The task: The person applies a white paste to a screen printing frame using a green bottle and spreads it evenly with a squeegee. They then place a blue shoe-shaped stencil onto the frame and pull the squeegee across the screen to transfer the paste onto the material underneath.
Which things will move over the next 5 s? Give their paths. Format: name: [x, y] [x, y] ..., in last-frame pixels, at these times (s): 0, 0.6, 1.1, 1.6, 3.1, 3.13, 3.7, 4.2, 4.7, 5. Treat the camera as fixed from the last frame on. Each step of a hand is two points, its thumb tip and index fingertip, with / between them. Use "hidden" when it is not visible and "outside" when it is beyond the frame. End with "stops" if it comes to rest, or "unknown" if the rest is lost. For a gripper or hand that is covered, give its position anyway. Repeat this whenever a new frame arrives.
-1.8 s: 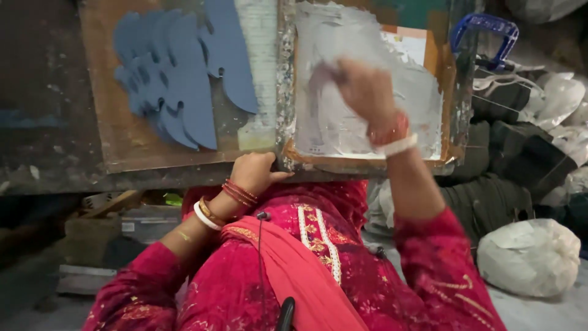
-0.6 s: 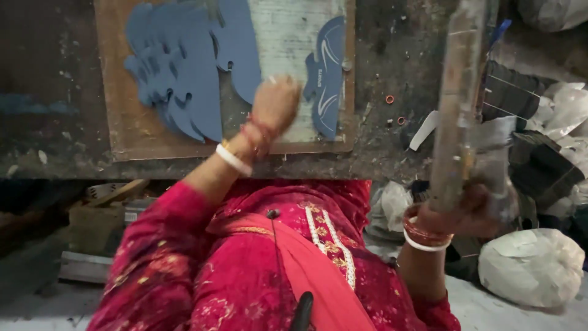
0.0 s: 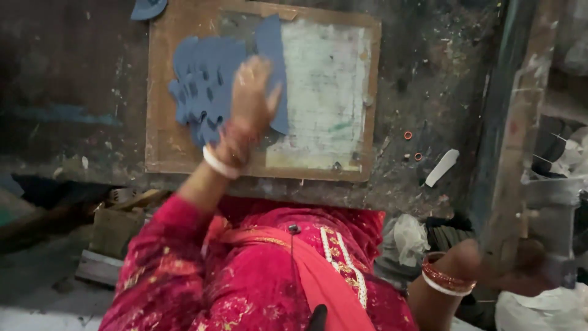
hinged screen printing frame: [516, 124] [526, 139] [518, 146] [515, 152] [406, 100] [404, 99] [528, 127] [530, 127] [535, 144] [534, 153]
small flat squeegee: [551, 221] [559, 216] [558, 213] [557, 215] [356, 169] [363, 171] [572, 224] [568, 221] [574, 222] [578, 231]
blue shoe-shaped piece: [274, 66] [268, 75] [350, 74] [353, 95] hidden hidden [358, 107] hidden hidden hidden
blue shoe-shaped piece: hidden hidden [272, 73] [272, 73] [272, 73] [272, 73] [272, 73] [272, 73] [350, 48] [349, 100]
left hand: [281, 83]/[266, 59] [291, 130]/[282, 124] [334, 139]/[341, 127] [335, 161]/[349, 146] [312, 193]/[293, 184] [315, 194]/[301, 184] [343, 102]/[344, 75] [263, 34]/[257, 16] [354, 114]/[357, 98] [337, 164]/[347, 151]
right hand: [544, 249]/[545, 254] [539, 249]/[568, 252] [540, 244]/[560, 248] [536, 244]/[559, 251] [369, 190]/[361, 174] [375, 190]/[369, 175] [537, 250]/[567, 259] [554, 251]/[562, 248] [535, 247]/[580, 267] [530, 251]/[573, 283]

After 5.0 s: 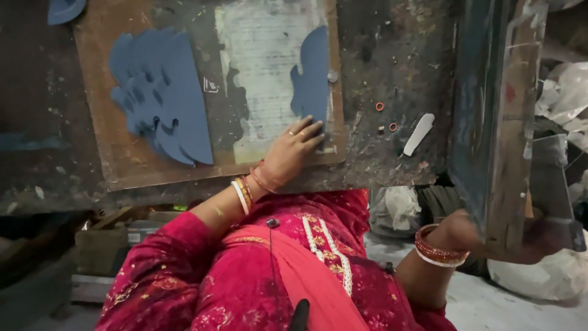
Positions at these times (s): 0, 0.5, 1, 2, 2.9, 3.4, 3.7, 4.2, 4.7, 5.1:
hinged screen printing frame: [501, 110] [405, 75] [372, 75] [372, 75] [491, 80] [497, 94] [505, 92] [511, 117] [507, 115] [416, 79]
small flat squeegee: [554, 184] [383, 163] [413, 82] [315, 146] [540, 179] [548, 180] [553, 180] [561, 181] [558, 169] [405, 157]
blue shoe-shaped piece: hidden hidden hidden hidden hidden hidden [221, 66] [302, 38] [318, 74] [320, 80]
stack of blue shoe-shaped pieces: [162, 94] [162, 94] [162, 94] [162, 94] [162, 94] [167, 87] [168, 92] [170, 84] stops
left hand: [313, 149]/[321, 134] [309, 177]/[316, 167] [284, 183]/[274, 173] [291, 184]/[265, 179] [290, 69]/[289, 55] [228, 152]/[214, 122] [246, 121]/[239, 114] [317, 100]/[324, 89] [320, 148]/[328, 134] [316, 183]/[322, 174]
right hand: [508, 211]/[553, 238] [401, 177]/[395, 169] [401, 94]/[405, 86] [326, 155]/[312, 143] [502, 219]/[547, 219] [527, 223]/[566, 231] [539, 235]/[569, 223] [522, 208]/[572, 241] [535, 206]/[568, 217] [407, 168]/[419, 159]

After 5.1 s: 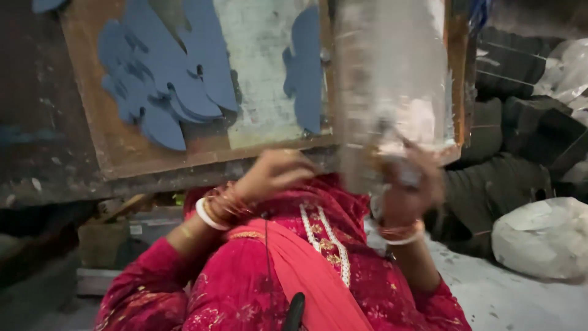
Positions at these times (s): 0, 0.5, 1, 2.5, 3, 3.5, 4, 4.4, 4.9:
hinged screen printing frame: [402, 64] [363, 60] [363, 60] [489, 76] [486, 80] [485, 93] [368, 51] [366, 62] [367, 63]
small flat squeegee: [393, 147] [320, 133] [304, 50] [532, 163] [537, 156] [536, 150] [321, 114] [307, 29] [349, 144]
blue shoe-shaped piece: [210, 51] [210, 51] [210, 51] [207, 51] [284, 23] [303, 61] hidden hidden hidden
left hand: [305, 176]/[311, 167] [285, 170]/[261, 166] [286, 175]/[264, 171] [240, 112]/[228, 89] [298, 97]/[306, 80] [308, 135]/[318, 117] [285, 164]/[278, 160] [282, 179]/[264, 173] [290, 186]/[281, 180]
right hand: [396, 158]/[408, 149] [332, 134]/[330, 119] [317, 66]/[303, 52] [509, 186]/[543, 192] [515, 187]/[545, 199] [507, 180]/[540, 191] [335, 133]/[325, 115] [316, 51]/[298, 35] [359, 159]/[352, 142]

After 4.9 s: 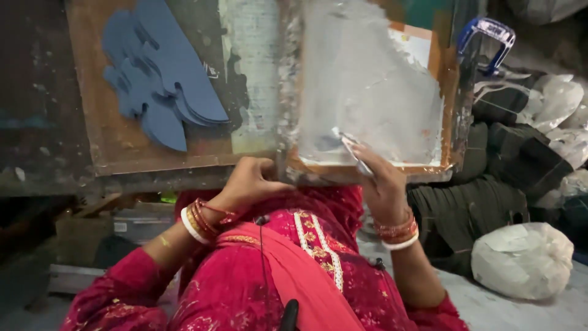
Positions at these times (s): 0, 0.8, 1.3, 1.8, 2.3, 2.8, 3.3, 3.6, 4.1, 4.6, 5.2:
hinged screen printing frame: [377, 74] [504, 85] [498, 81] [503, 89] [507, 104] [388, 68] [369, 66] [369, 66] [369, 66] [499, 88] [503, 86]
small flat squeegee: [353, 152] hidden hidden hidden [560, 186] [361, 147] [320, 86] [317, 18] [344, 144] [543, 175] hidden
blue shoe-shaped piece: [184, 61] [184, 61] [163, 60] [277, 62] [315, 71] [307, 79] [307, 79] [307, 79] [307, 79] [307, 79] hidden
left hand: [290, 189]/[281, 182] outside [217, 108]/[211, 104] [288, 130]/[295, 117] [307, 142]/[320, 128] [297, 166]/[300, 162] [285, 172]/[261, 167] [286, 176]/[263, 169] [286, 175]/[265, 167] [291, 75]/[289, 61] [215, 77]/[192, 51]
right hand: [361, 168]/[355, 151] [507, 218]/[533, 206] [496, 239]/[548, 225] [502, 232]/[558, 219] [536, 216]/[555, 206] [375, 162]/[379, 149] [325, 91]/[325, 83] [323, 37]/[318, 22] [355, 160]/[347, 144] [493, 207]/[537, 200] [497, 234]/[549, 223]

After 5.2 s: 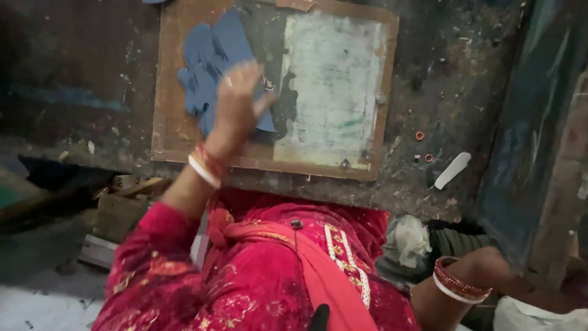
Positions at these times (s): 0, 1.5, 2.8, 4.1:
hinged screen printing frame: [547, 138] [541, 153] [420, 107] [554, 146]
small flat squeegee: hidden [587, 219] [392, 177] hidden
blue shoe-shaped piece: [244, 57] [356, 94] hidden hidden
left hand: [272, 91]/[257, 67] [343, 162]/[355, 155] [327, 203]/[317, 191] [270, 143]/[259, 112]
right hand: [528, 283]/[585, 280] [534, 251]/[579, 261] [396, 195]/[394, 178] [538, 298]/outside

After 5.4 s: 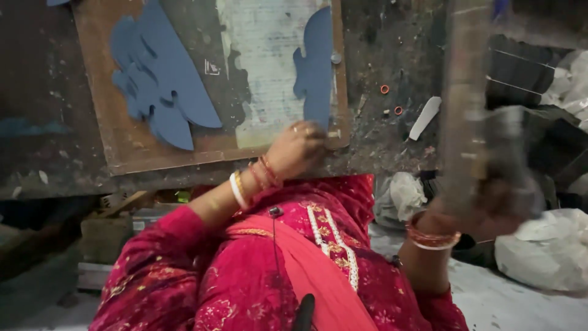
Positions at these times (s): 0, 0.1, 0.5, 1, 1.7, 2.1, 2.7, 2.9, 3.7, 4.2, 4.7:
hinged screen printing frame: [467, 92] [425, 75] [378, 60] [378, 60] [384, 58] [476, 74] [504, 70] [516, 75] [519, 99] [442, 74] [380, 63]
small flat squeegee: [507, 152] [430, 146] [359, 134] [321, 2] [393, 155] [520, 148] [549, 155] [553, 158] [574, 170] [461, 132] [326, 27]
blue shoe-shaped piece: [178, 66] [178, 66] [178, 66] [178, 66] [178, 66] [178, 66] [178, 66] [182, 66] [317, 53] [314, 69] hidden
left hand: [324, 157]/[327, 147] [322, 174]/[325, 166] [295, 171]/[272, 164] [295, 172]/[272, 167] [308, 182]/[302, 170] [297, 67]/[295, 47] [217, 107]/[194, 81] [221, 123]/[214, 110] [314, 123]/[326, 112] [319, 169]/[323, 160] [297, 172]/[275, 168]
right hand: [493, 190]/[519, 185] [437, 170]/[449, 158] [370, 137]/[369, 129] [332, 15]/outside [391, 155]/[392, 146] [520, 186]/[541, 179] [536, 192]/[559, 209] [524, 184]/[567, 214] [548, 204]/outside [450, 156]/[474, 151] [332, 37]/[330, 26]

